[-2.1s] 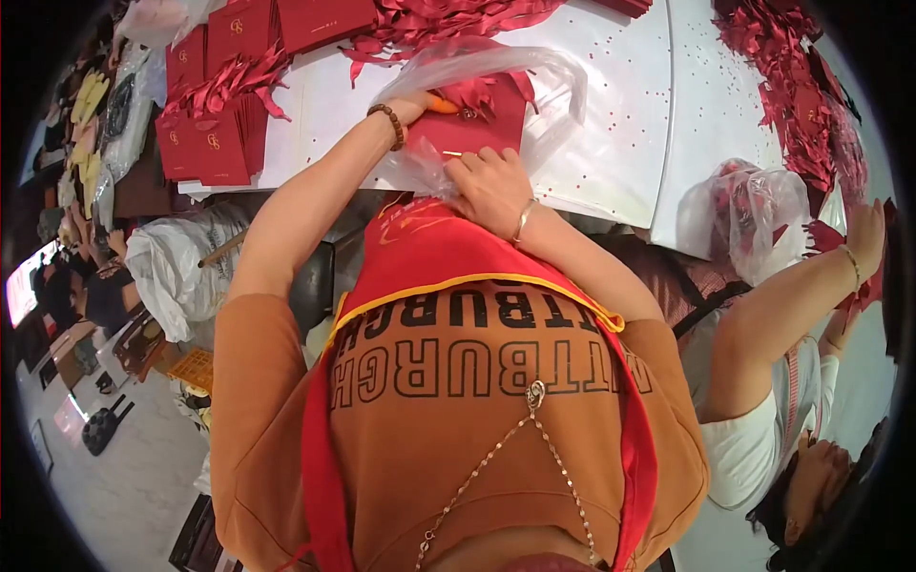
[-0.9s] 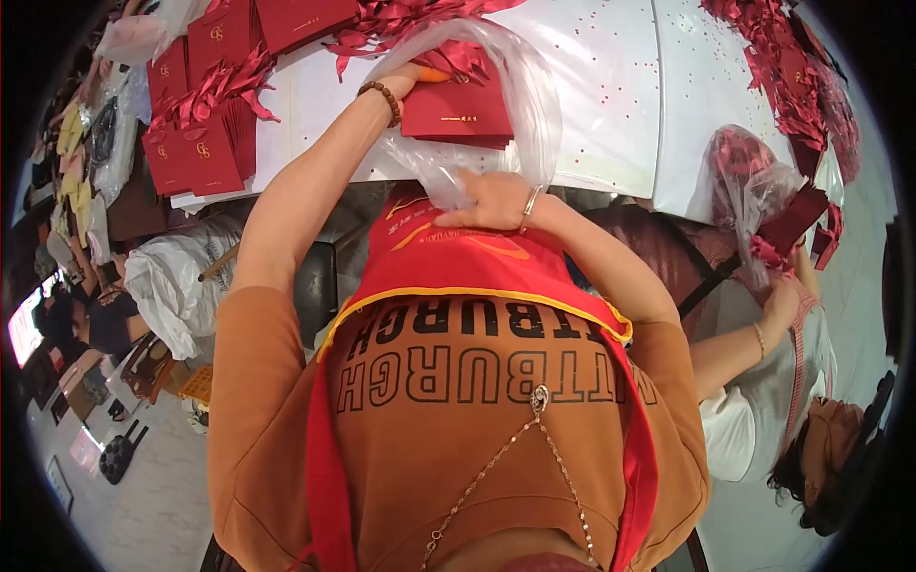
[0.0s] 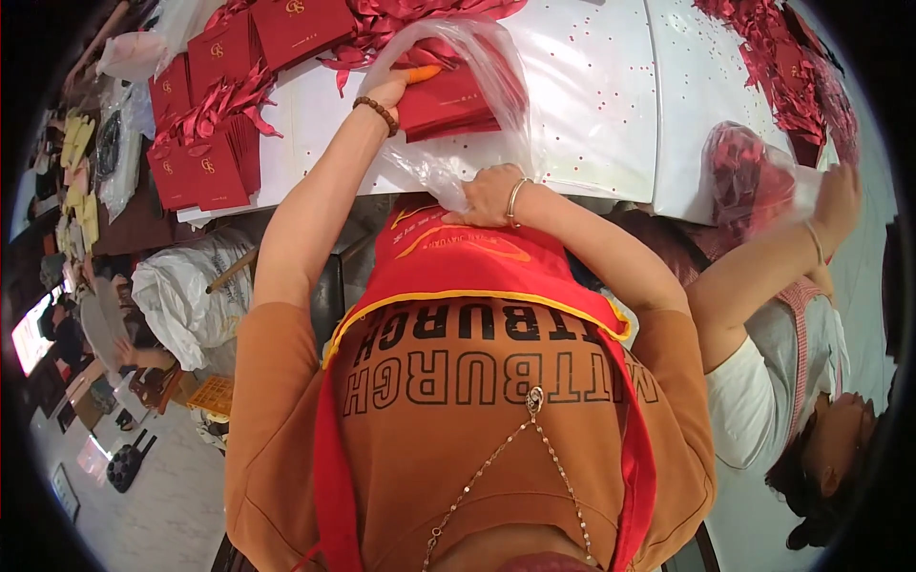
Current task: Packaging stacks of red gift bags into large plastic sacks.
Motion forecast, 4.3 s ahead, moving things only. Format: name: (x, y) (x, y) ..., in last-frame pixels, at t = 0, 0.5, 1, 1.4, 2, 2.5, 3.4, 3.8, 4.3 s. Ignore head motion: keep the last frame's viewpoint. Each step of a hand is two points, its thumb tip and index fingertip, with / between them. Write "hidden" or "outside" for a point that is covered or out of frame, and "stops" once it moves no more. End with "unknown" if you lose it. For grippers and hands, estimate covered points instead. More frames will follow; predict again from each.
stack of red gift bags: (451, 94) (452, 116) (451, 103) (449, 100) (457, 97) (466, 111) (460, 112) (461, 110) (445, 109)
left hand: (432, 66)/(436, 51) (439, 97)/(439, 80) (447, 95)/(443, 72) (443, 95)/(413, 71) (453, 98)/(400, 67) (440, 100)/(429, 111) (438, 100)/(406, 95) (453, 105)/(411, 104) (446, 107)/(392, 83)
right hand: (449, 225)/(465, 185) (457, 202)/(468, 183) (437, 74)/(430, 63) (447, 51)/(437, 41) (425, 61)/(426, 45) (505, 189)/(528, 169) (473, 127)/(493, 123) (477, 121)/(492, 116) (473, 144)/(436, 99)

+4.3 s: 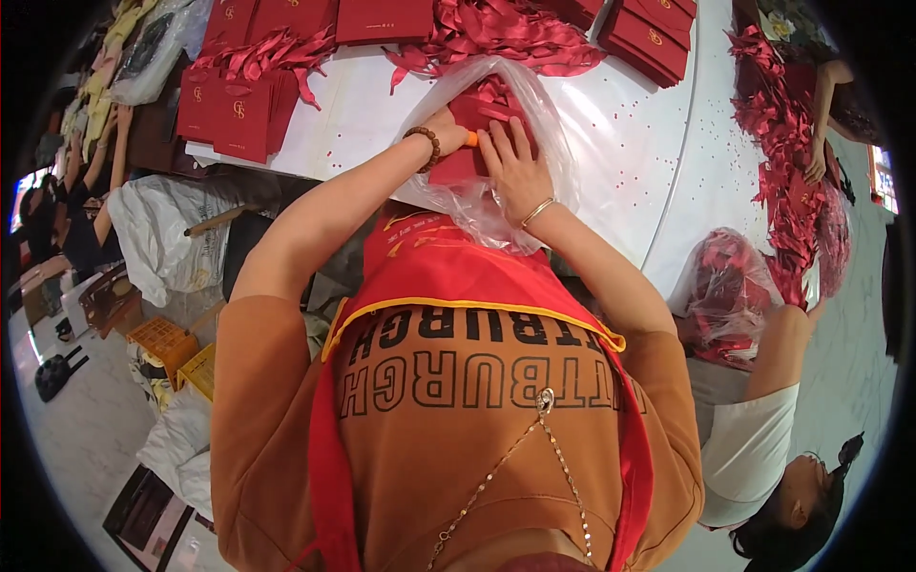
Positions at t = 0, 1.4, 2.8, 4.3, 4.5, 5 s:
clear plastic sack: (490, 154) (471, 146) (505, 163) stops
stack of red gift bags: (479, 140) (492, 154) (511, 146) (490, 160) stops
stack of red gift bags: (249, 116) (249, 116) (249, 116) (285, 94) (271, 114) (276, 110)
left hand: (480, 138)/(437, 97) (485, 188)/(524, 135) (488, 188)/(532, 136) (277, 107)/(272, 109) (268, 126)/(258, 125) (264, 140)/(236, 126)
right hand: (494, 182)/(479, 130) (522, 100)/(516, 66) (503, 205)/(505, 197) (524, 201)/(521, 162) (519, 202)/(518, 163) (419, 185)/(391, 78)

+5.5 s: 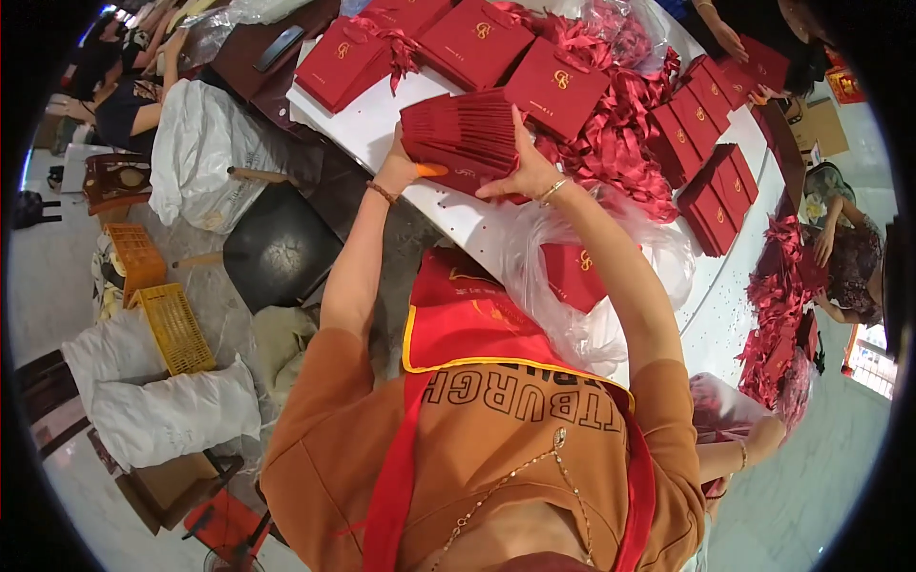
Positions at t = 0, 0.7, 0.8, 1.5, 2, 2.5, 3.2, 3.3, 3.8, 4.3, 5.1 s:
clear plastic sack: (594, 279) (594, 279) (594, 279) (594, 279) (594, 279) (657, 231) (609, 269) (616, 269) (623, 282) (578, 261) (569, 250)
stack of red gift bags: (461, 140) (451, 107) (460, 82) (605, 55) (704, 173) (629, 326) (601, 272) (602, 269) (594, 267) (584, 264) (582, 264)
left hand: (444, 166)/(431, 121) (434, 131)/(431, 90) (407, 101)/(404, 48) (501, 69)/(514, 42) (461, 30)/outside (602, 277)/(617, 263) (556, 231)/(562, 231) (560, 236)/(565, 237) (567, 235)/(566, 238) (562, 214)/(562, 227) (563, 213)/(563, 222)
right hand: (481, 192)/(518, 100) (478, 122)/(506, 72) (486, 92)/(513, 45) (582, 104)/(657, 88) (689, 240)/(718, 163) (640, 299)/(675, 267) (637, 314)/(671, 263) (642, 315)/(679, 264) (650, 330)/(664, 319) (606, 306)/(608, 284) (606, 298)/(566, 276)

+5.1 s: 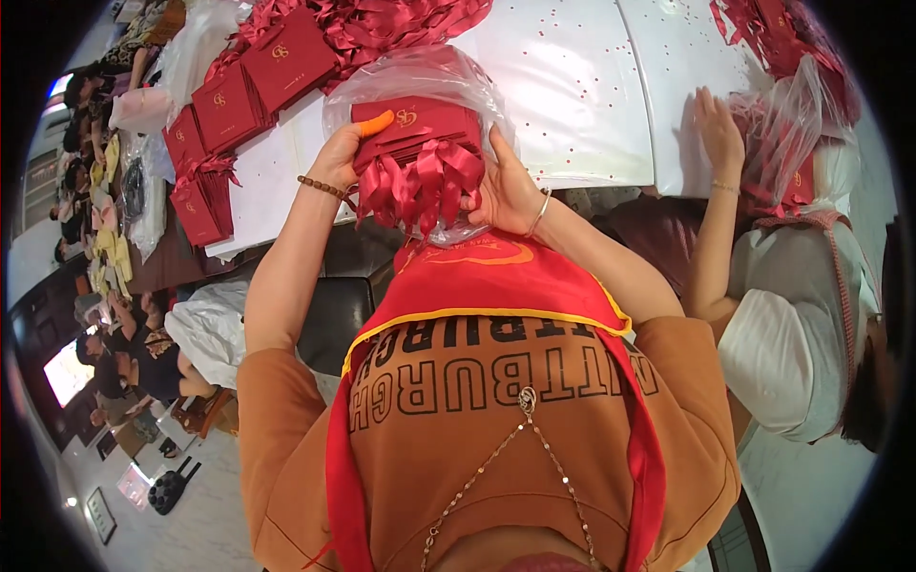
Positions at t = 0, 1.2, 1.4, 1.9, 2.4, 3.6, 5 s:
clear plastic sack: (426, 129) (423, 134) (425, 131) (424, 127) (398, 130) (374, 113) (449, 95)
stack of red gift bags: (417, 136) (415, 130) (418, 125) (420, 117) (421, 126) (428, 111) (438, 127)
left hand: (386, 115)/(402, 117) (389, 111)/(404, 113) (389, 107)/(403, 109) (392, 104)/(408, 105) (397, 111)/(408, 108) (417, 110)/(394, 88) (418, 106)/(421, 105)
right hand: (490, 127)/(438, 152) (450, 239)/(460, 235) (464, 195)/(460, 179) (418, 183)/(400, 195) (480, 152)/(478, 130) (411, 118)/(363, 103) (439, 106)/(446, 90)

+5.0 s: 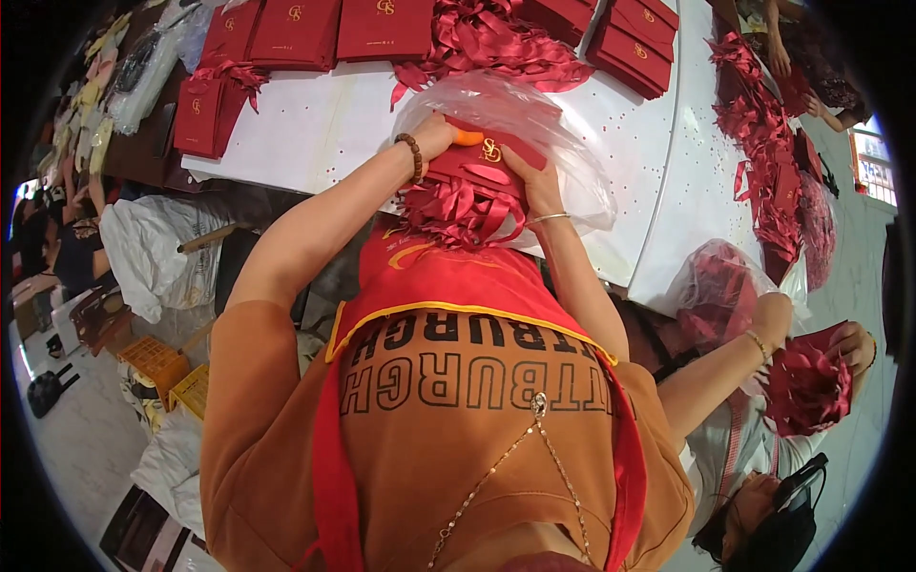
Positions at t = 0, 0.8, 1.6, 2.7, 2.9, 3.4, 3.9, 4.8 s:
stack of red gift bags: (385, 24) (385, 24) (385, 24) (399, 28) (401, 30) (409, 26) (357, 39) (315, 75)
left hand: (475, 133)/(474, 132) (488, 171)/(510, 136) (490, 174)/(509, 141) (384, 30)/(347, 39) (385, 32)/(353, 36) (393, 28)/(385, 29) (338, 54)/(315, 13) (280, 87)/(281, 31)
right hand: (504, 148)/(510, 134) (512, 140)/(509, 128) (503, 153)/(513, 120) (470, 172)/(488, 134) (469, 173)/(489, 135) stops

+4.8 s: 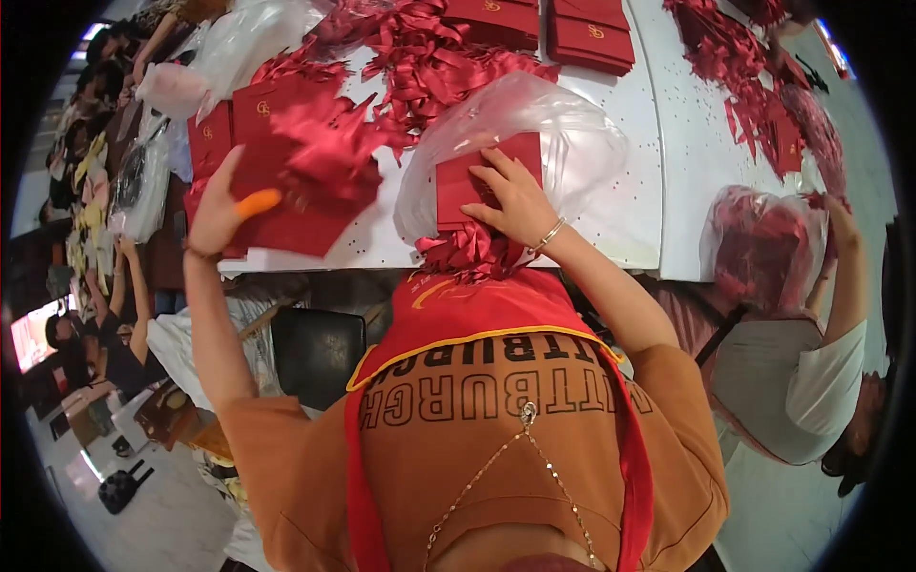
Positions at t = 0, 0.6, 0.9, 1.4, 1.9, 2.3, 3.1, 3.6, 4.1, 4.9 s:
clear plastic sack: (508, 157) (508, 157) (508, 157) (508, 157) (508, 157) (508, 157) (508, 157) (508, 157) (531, 165) (536, 121)
stack of red gift bags: (301, 172) (480, 213) (482, 132) (458, 46) (477, 158) (481, 165) (488, 168) stops
left hand: (273, 196)/(251, 143) (440, 170)/(469, 154) (438, 119)/(455, 124) (383, 46)/(426, 46) (423, 142)/(445, 149) (432, 147)/(452, 152) (444, 148)/(448, 139) (448, 157)/(437, 138) (462, 161)/(419, 127) (470, 156)/(419, 127)
right hand: (469, 209)/(475, 166) (463, 209)/(463, 177) (458, 205)/(462, 166) (453, 209)/(469, 165) (467, 200)/(461, 170) (513, 230)/(510, 193) (497, 243)/(538, 173) (515, 212)/(555, 158) (509, 97)/(500, 101) (483, 57)/(480, 54)

